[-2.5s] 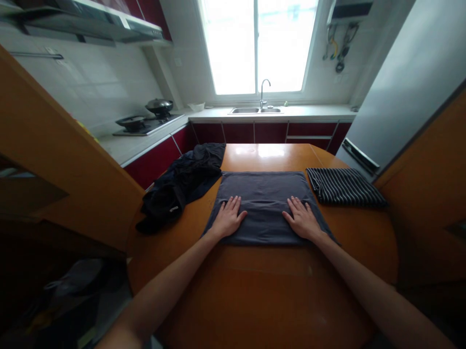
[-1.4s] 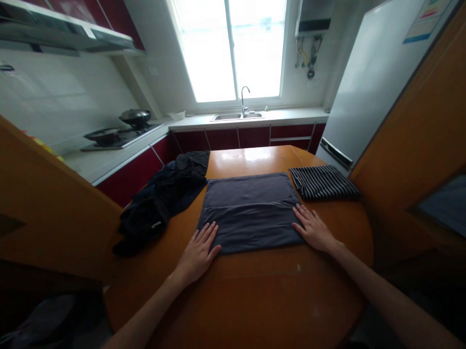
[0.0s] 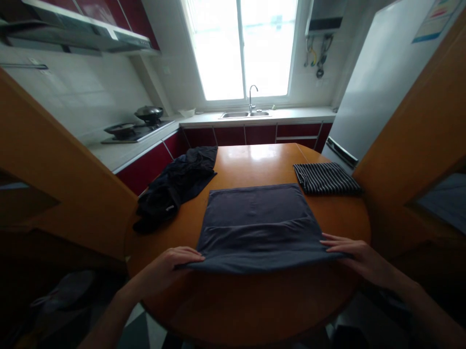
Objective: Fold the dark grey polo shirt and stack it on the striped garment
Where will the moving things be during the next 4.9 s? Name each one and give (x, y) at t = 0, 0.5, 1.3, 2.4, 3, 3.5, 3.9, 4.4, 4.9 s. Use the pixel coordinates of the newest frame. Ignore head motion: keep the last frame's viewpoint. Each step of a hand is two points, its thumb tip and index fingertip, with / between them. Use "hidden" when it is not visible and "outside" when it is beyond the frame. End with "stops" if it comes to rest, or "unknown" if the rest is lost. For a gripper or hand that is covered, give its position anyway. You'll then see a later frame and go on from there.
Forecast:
dark grey polo shirt: (260, 227) (261, 218) (258, 211) stops
left hand: (193, 266)/(206, 261) (198, 210)/(195, 217) (215, 193)/(214, 197) (241, 204)/(243, 194) (228, 201)/(225, 192) (258, 226)/(260, 207) (248, 226)/(252, 207) (205, 233)/(205, 222) (202, 236)/(206, 235)
right hand: (336, 258)/(325, 252) (322, 202)/(320, 204) (297, 186)/(297, 188) (262, 204)/(259, 193) (283, 192)/(284, 184) (258, 210)/(255, 198) (275, 211)/(273, 199) (316, 212)/(317, 210) (318, 221)/(315, 222)

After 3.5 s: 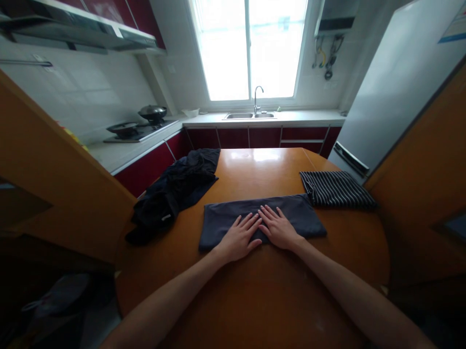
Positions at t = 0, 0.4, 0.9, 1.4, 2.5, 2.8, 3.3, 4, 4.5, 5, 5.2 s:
dark grey polo shirt: (260, 220) (260, 220) (260, 220) (260, 224) (259, 237) stops
left hand: (261, 242)/(264, 220) (251, 242)/(255, 220) (203, 249)/(203, 234) (199, 252)/(204, 250) (228, 215)/(228, 204) (216, 210)/(215, 201) (253, 241)/(259, 224) (261, 231)/(264, 215) stops
right hand: (262, 224)/(259, 209) (280, 225)/(278, 210) (326, 228)/(326, 225) (328, 239)/(325, 240) (291, 214)/(293, 203) (298, 211)/(299, 202) (259, 244)/(253, 225) (270, 231)/(268, 216) (306, 210)/(307, 204) (313, 208)/(311, 209) (315, 207)/(312, 209)

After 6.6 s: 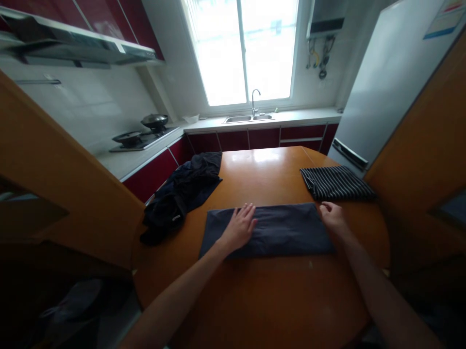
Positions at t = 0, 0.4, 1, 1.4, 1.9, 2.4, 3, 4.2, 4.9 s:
dark grey polo shirt: (265, 230) (264, 229) (265, 229) (242, 234) (238, 233) (233, 231) (232, 233) (237, 232) (236, 235)
left hand: (256, 220)/(257, 208) (278, 238)/(279, 223) (268, 229)/(267, 214) (230, 202)/(239, 200) (230, 220)/(233, 211) (222, 227)/(220, 209) (218, 227)/(217, 211) (230, 220)/(227, 208) (229, 221)/(227, 208)
right hand: (319, 207)/(319, 204) (318, 221)/(320, 223) (304, 210)/(302, 205) (236, 213)/(235, 208) (237, 234)/(231, 233) (260, 250)/(241, 232) (264, 248)/(241, 238) (257, 251)/(243, 237) (249, 200)/(246, 199)

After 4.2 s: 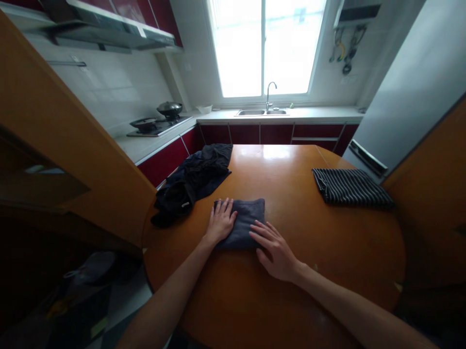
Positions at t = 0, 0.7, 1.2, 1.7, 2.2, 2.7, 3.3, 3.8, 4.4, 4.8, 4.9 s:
right hand: (262, 245)/(249, 229) (257, 194)/(253, 193) (256, 196)/(253, 197) (255, 198)/(252, 194) (259, 197)/(259, 199) (240, 227)/(238, 215) (265, 228)/(262, 211) (258, 235)/(252, 217) (271, 217)/(266, 213) (265, 223)/(263, 218) (263, 223)/(262, 220)

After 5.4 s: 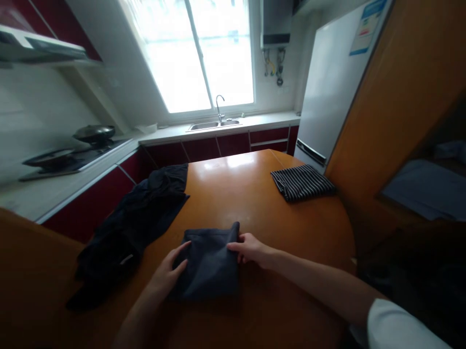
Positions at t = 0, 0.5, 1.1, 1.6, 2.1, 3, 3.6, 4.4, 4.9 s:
dark grey polo shirt: (208, 263) (229, 252) (239, 244) (238, 247) (238, 245) (267, 260) (269, 261) (301, 172) (302, 168)
left hand: (190, 258)/(190, 243) (206, 249)/(204, 237) (215, 247)/(211, 234) (215, 248)/(211, 235) (216, 246)/(214, 235) (292, 246)/(296, 232) (313, 330)/(321, 308) (269, 188)/(273, 187) (277, 166)/(269, 160)
right hand: (227, 247)/(230, 248) (243, 242)/(240, 230) (253, 228)/(253, 216) (253, 228)/(253, 217) (257, 225)/(258, 208) (306, 234)/(300, 230) (280, 240)/(282, 239) (290, 149)/(287, 142) (311, 153)/(308, 149)

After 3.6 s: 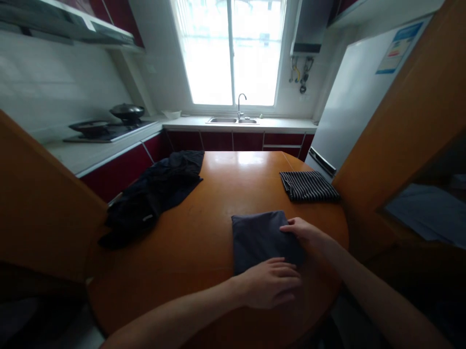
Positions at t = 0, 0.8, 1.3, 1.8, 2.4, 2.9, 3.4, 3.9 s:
dark grey polo shirt: (265, 243) (308, 172) (309, 171) (310, 182) (309, 182) stops
left hand: (294, 301)/(304, 287) (276, 183)/(280, 184) (286, 166)/(280, 159) (294, 171)/(288, 167) (292, 176)/(287, 168) (299, 182)/(299, 173) (304, 187)/(300, 178) (269, 206)/(269, 195)
right hand: (278, 230)/(279, 230) (302, 149)/(301, 143) (321, 159)/(319, 156) (321, 173)/(320, 171) (321, 180)/(322, 175) (309, 175)/(309, 171) (315, 173)/(318, 168) (305, 189)/(313, 185)

